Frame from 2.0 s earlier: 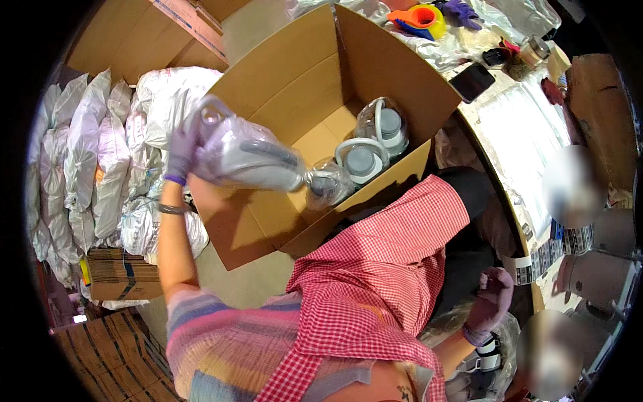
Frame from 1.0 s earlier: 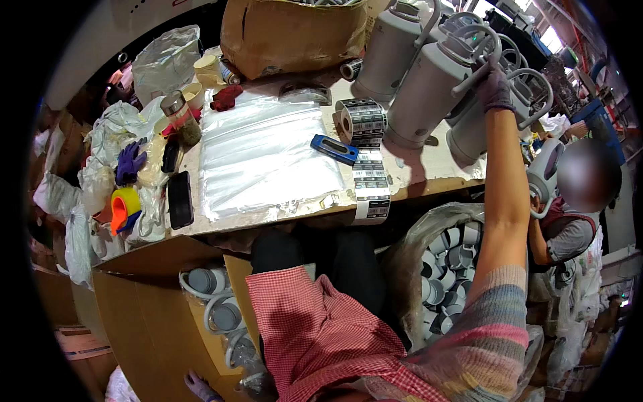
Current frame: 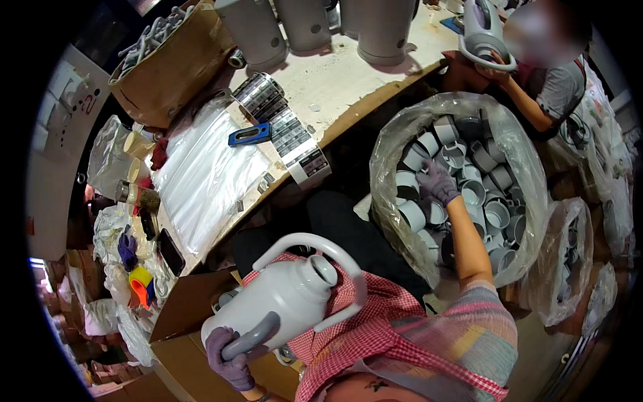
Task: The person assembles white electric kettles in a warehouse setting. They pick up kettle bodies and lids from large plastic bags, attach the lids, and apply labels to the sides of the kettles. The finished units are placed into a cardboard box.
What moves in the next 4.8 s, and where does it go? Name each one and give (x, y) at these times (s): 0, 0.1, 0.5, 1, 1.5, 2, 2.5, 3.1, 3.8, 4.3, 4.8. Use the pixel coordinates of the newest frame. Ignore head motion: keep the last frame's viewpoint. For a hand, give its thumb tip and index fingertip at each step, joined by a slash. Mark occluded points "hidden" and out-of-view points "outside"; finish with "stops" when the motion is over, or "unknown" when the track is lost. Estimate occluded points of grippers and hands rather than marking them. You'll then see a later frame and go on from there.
white kettle with grey handle: (271, 305) (266, 304) (262, 300) (266, 309) (257, 321) (252, 321) (264, 324) (232, 294) (247, 235) (252, 233) (245, 234)
white cup-shaped lid: hidden hidden hidden (450, 196) (333, 261) (348, 262) (355, 256) (372, 276) (303, 295) (305, 293) (299, 295)
barcode label: hidden hidden hidden hidden hidden hidden hidden hidden (297, 153) (215, 200) (213, 207)
left hand: (244, 352)/(225, 336) (226, 351)/(221, 338) (216, 344)/(221, 335) (220, 356)/(223, 345) (214, 348)/(219, 334) (213, 345)/(219, 334) (236, 352)/(230, 341) (241, 339)/(229, 337) (198, 198)/(191, 190) (203, 194)/(201, 192) (202, 195)/(201, 193)
right hand: (410, 177)/(413, 163) (404, 180)/(409, 169) (387, 195)/(398, 176) (449, 189)/(457, 182) (344, 301)/(298, 241) (338, 298)/(290, 279) (322, 264)/(314, 247) (338, 273)/(331, 271) (316, 161)/(313, 155) (222, 190)/(217, 180) (220, 202)/(215, 187)

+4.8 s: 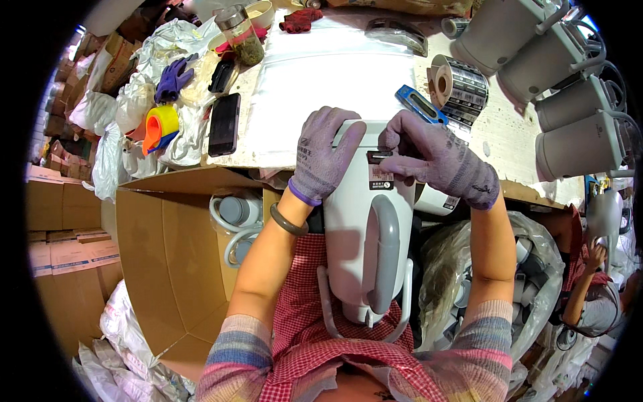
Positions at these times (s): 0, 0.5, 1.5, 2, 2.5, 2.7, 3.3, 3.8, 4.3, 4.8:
white kettle with grey handle: (369, 216) (398, 224) (397, 221) (396, 227) (351, 221) (361, 206) outside (212, 328) (257, 316) hidden
white cup-shaped lid: (364, 313) (361, 312) (360, 312) (355, 313) (372, 307) (393, 282) hidden hidden hidden hidden
barcode label: (381, 171) (441, 190) (417, 182) (419, 203) hidden hidden hidden hidden hidden hidden
clear plastic bag: hidden (321, 98) (365, 58) (418, 178) (332, 164) (326, 152) (186, 384) (212, 327) (257, 315) hidden
left hand: (358, 128)/(355, 122) (335, 95)/(337, 77) (295, 68)/(317, 77) (412, 273)/(406, 254) (323, 252)/(303, 212) (306, 233)/(291, 209) (170, 389)/(143, 361) (183, 329)/(181, 331) (227, 314)/(220, 308) (180, 234)/(165, 224)
right hand: (385, 167)/(393, 145) (476, 129)/(448, 136) (420, 68)/(424, 35) (440, 205)/(450, 188) (390, 316)/(417, 288) (387, 311)/(388, 303) (578, 328)/(594, 262) (400, 250)/(384, 240) (518, 222)/(533, 196) (628, 123)/(614, 112)

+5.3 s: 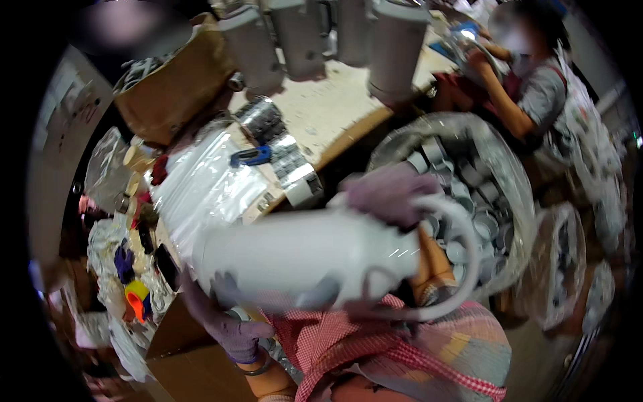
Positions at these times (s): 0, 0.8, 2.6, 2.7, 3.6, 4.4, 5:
white kettle with grey handle: (296, 259) (271, 313) (251, 334) (250, 336) (259, 254) (279, 251) (280, 252)
white cup-shaped lid: hidden (464, 234) (303, 297) (306, 300) (285, 301) stops
barcode label: hidden hidden hidden hidden (307, 171) (239, 224) (233, 226)
left hand: (260, 322)/(189, 269) (196, 338)/(208, 330) (205, 348)/(210, 351) (206, 352)/(211, 354) (232, 244)/(230, 238) (210, 209)/(207, 200) (208, 212)/(205, 205)
right hand: (387, 248)/(370, 244) (459, 251)/(468, 222) (313, 269)/(304, 271) (339, 231)/(325, 234) (325, 171)/(323, 166) (226, 216)/(227, 213) (223, 221)/(224, 213)

